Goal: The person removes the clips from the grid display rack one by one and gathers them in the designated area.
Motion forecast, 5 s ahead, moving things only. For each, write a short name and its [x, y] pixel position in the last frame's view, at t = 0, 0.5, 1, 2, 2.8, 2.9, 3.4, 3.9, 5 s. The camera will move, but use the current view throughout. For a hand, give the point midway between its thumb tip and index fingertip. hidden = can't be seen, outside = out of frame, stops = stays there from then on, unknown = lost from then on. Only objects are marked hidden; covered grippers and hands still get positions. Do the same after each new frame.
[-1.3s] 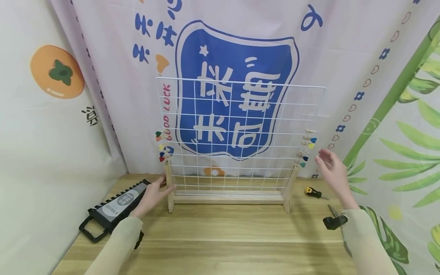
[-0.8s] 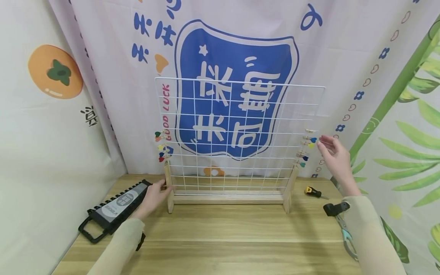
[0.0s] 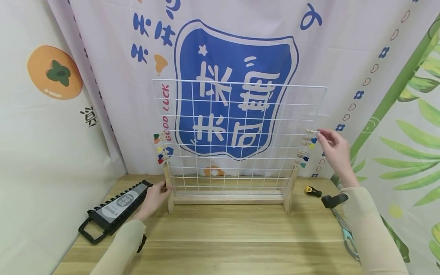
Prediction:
wooden clip with white heart: [312, 132] [313, 132] [313, 132] [319, 134] [309, 163] [303, 170] [273, 199] [260, 214] [258, 220]
right hand: [312, 131] [311, 132] [313, 132] [319, 134] [308, 165] [301, 172] [271, 199] [257, 213] [255, 218]

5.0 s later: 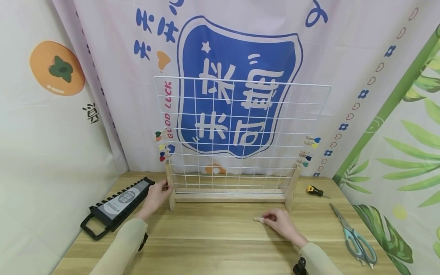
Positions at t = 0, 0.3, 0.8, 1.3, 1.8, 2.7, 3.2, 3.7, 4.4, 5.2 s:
wooden clip with blue heart: [314, 139] [314, 139] [314, 139] [314, 139] [314, 140] [314, 140] [314, 140] [313, 140] [322, 143] [306, 176]
right hand: [256, 217] [264, 206] [292, 167] [317, 138] [312, 139] [314, 140] [313, 140] [313, 141] [321, 145] [306, 177]

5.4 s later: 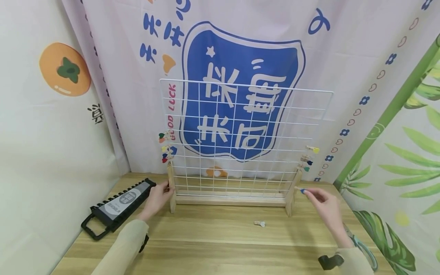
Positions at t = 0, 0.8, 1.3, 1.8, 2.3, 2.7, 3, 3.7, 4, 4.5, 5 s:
wooden clip with blue heart: [300, 189] [274, 223] stops
wooden clip with yellow heart: [313, 149] [313, 149] [313, 149] [313, 149] [313, 149] [313, 149] [313, 149] [318, 151] [315, 162] [299, 195] [286, 220]
right hand: [299, 191] [272, 222] [270, 223] [273, 218] [309, 167] [313, 149] [312, 150] [317, 153] [315, 164] [298, 196] [284, 220]

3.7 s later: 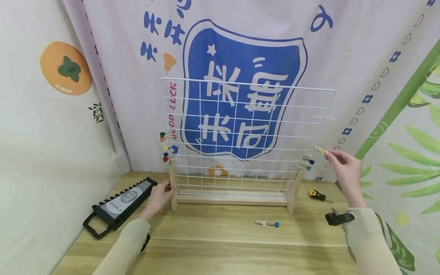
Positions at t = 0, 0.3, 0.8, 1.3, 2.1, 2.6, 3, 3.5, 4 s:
wooden clip with yellow heart: [320, 150] [318, 161] [300, 194] [288, 220] [285, 226] stops
right hand: [319, 152] [317, 164] [299, 195] [285, 219] [282, 224] [288, 213] [305, 181] [310, 160] [309, 158]

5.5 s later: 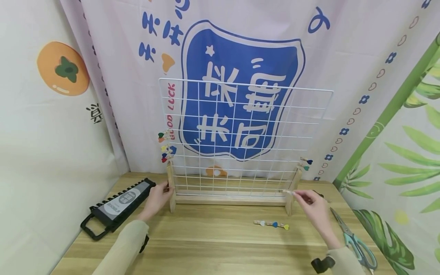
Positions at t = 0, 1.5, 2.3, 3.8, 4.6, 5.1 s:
wooden clip with white heart: [289, 192] [260, 231] stops
wooden clip with navy heart: [307, 161] [307, 161] [307, 161] [307, 161] [311, 175] [288, 208]
right hand: [288, 194] [257, 230] [283, 191] [305, 163] [311, 177] [287, 209]

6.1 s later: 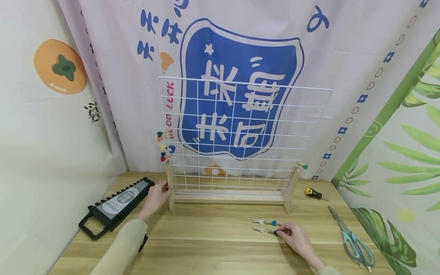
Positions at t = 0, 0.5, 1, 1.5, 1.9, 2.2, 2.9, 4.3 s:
wooden clip with teal heart: [302, 166] [302, 166] [302, 166] [302, 166] [303, 166] [304, 166] [303, 181] [285, 234]
right hand: [271, 231] [277, 219] [302, 174] [300, 167] [301, 167] [302, 167] [302, 184] [283, 233]

